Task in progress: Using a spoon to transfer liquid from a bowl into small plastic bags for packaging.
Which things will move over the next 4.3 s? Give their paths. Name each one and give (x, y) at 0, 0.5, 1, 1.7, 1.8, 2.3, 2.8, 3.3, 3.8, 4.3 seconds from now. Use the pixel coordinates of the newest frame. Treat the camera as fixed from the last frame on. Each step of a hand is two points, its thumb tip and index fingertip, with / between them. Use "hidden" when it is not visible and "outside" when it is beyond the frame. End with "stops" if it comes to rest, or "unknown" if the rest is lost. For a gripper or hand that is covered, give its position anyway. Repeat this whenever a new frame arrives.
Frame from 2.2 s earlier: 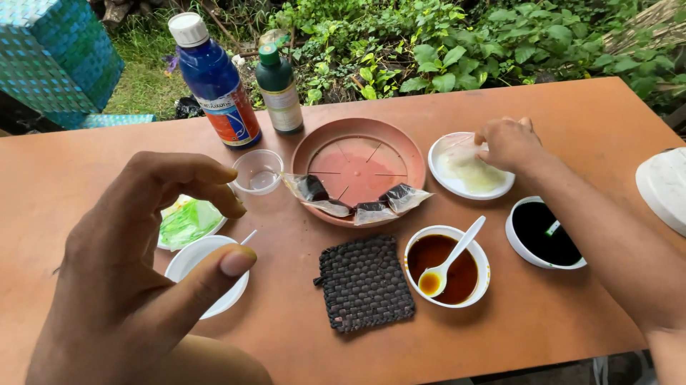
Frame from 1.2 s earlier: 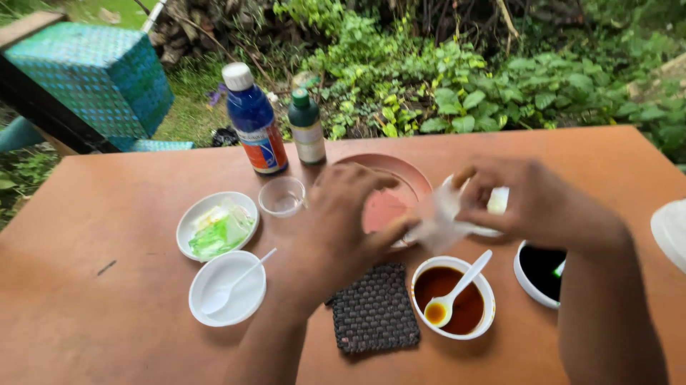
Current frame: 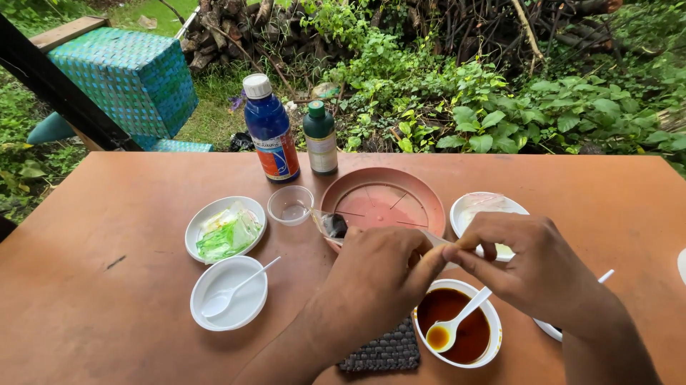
small clear zip bag: (439, 244) (445, 219) (438, 234) (431, 255) (430, 253) (435, 231) (458, 255) (460, 259) (464, 259) (459, 267)
left hand: (449, 247)/(414, 280) (437, 252)/(420, 273) (429, 252)/(416, 272) (427, 242)/(400, 266) (421, 252)/(396, 267) (436, 248)/(421, 213) (434, 239)/(404, 258) (432, 239)/(402, 259) (432, 237)/(406, 253) (432, 236)/(396, 255)
right hand: (447, 254)/(464, 266) (435, 264)/(464, 273) (442, 263)/(462, 278) (435, 253)/(454, 274) (443, 248)/(466, 269) (464, 236)/(466, 243) (479, 261)/(488, 263) (474, 259)/(488, 263) (458, 259)/(463, 253) (450, 261)/(468, 262)

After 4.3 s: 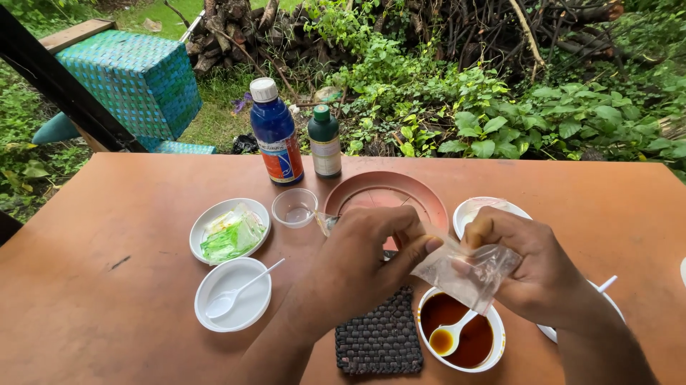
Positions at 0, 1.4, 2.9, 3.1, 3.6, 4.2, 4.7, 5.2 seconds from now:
small clear zip bag: (465, 269) (476, 280) (475, 267) (473, 267) (470, 270) (470, 276) (482, 274) (482, 268)
left hand: (440, 237)/(403, 256) (510, 296)/(472, 254) (506, 282)/(482, 234) (495, 286)/(482, 227) (505, 307)/(468, 238) (496, 319)/(468, 257) (501, 301)/(469, 257) (501, 281)/(472, 253)
right hand: (455, 263)/(474, 265) (466, 255)/(445, 222) (460, 260)/(450, 194) (475, 238)/(449, 199) (458, 265)/(436, 202) (479, 252)/(445, 215) (469, 253)/(451, 213) (458, 258)/(446, 222)

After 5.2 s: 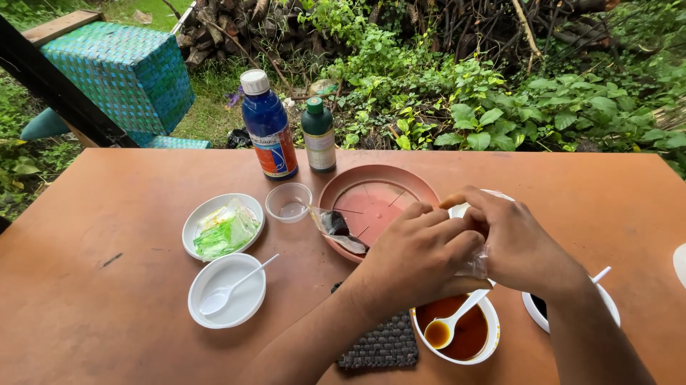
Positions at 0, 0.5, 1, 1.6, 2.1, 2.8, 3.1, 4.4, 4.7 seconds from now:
small clear zip bag: (477, 262) (450, 261) (416, 275) (401, 281) (397, 292) (399, 296) (401, 302) stops
stained white plastic spoon: (456, 315) (456, 315) (461, 310) (459, 315) (461, 311) (461, 308) (472, 291) (446, 288) (441, 287)
left hand: (495, 275)/(466, 247) (483, 300)/(464, 237) (445, 312)/(422, 261) (418, 296)/(403, 280) (413, 313)/(397, 289) (413, 321)/(397, 293) (414, 326)/(403, 298) stops
right hand: (453, 252)/(440, 216) (518, 280)/(510, 211) (472, 298)/(480, 281) (476, 299)/(474, 294) (478, 308)/(491, 305) (482, 302)/(496, 301) (497, 280)/(509, 284) (480, 300)/(485, 273) (464, 300)/(472, 281)

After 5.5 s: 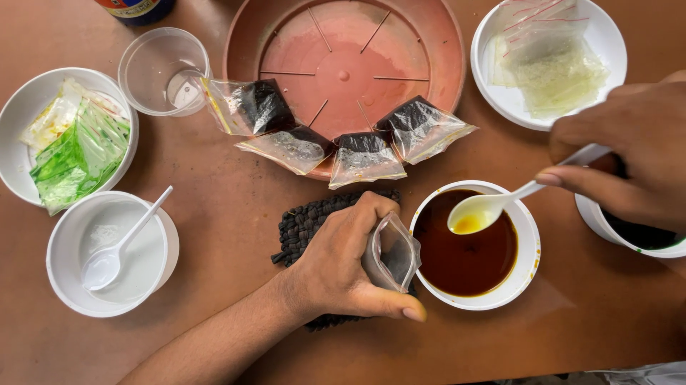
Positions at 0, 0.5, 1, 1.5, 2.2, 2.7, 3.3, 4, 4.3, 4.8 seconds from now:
stained white plastic spoon: (516, 195) (489, 196) (484, 230) (483, 243) (517, 212) (479, 224) (478, 231) (521, 191) (497, 217) (481, 242)
right hand: (540, 172)/(586, 176) (507, 182)/(544, 181) (497, 219)/(522, 207) (491, 234)/(518, 223) (553, 190)/(567, 182) (514, 217)/(531, 192) (519, 223)/(531, 191) (540, 172)/(574, 167) (511, 207)/(541, 194) (488, 236)/(508, 222)

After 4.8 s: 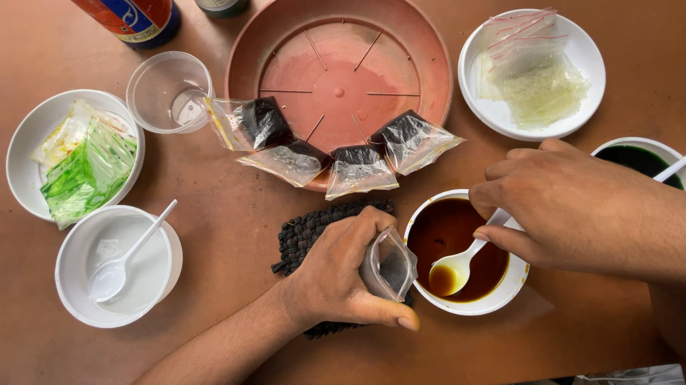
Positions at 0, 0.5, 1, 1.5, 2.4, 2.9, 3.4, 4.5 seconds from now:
stained white plastic spoon: (473, 248) (501, 235) (494, 221) (469, 235) (510, 202) (490, 227) (484, 247) (488, 217)
right hand: (479, 242)/(498, 228) (517, 215)/(545, 208) (523, 206)/(542, 191) (508, 230)/(530, 196) (527, 187)/(558, 178) (503, 216)/(529, 205) (489, 238)/(508, 226) (515, 215)/(530, 187)

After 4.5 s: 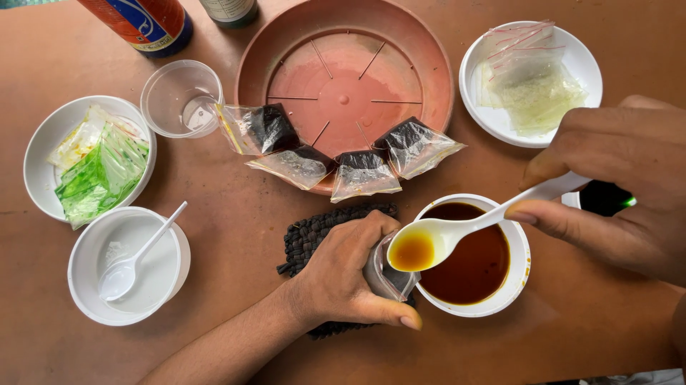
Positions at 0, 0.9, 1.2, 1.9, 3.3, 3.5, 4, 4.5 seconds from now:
stained white plastic spoon: (487, 219) (463, 241) (480, 228) (498, 210) (506, 223) (496, 222) (468, 235) (467, 240)
right hand: (512, 217)/(527, 190) (500, 236)/(529, 212) (514, 222)/(533, 202) (509, 202)/(558, 196) (528, 203)/(557, 210) (527, 209)/(547, 194) (502, 233)/(525, 223) (500, 237)/(525, 221)

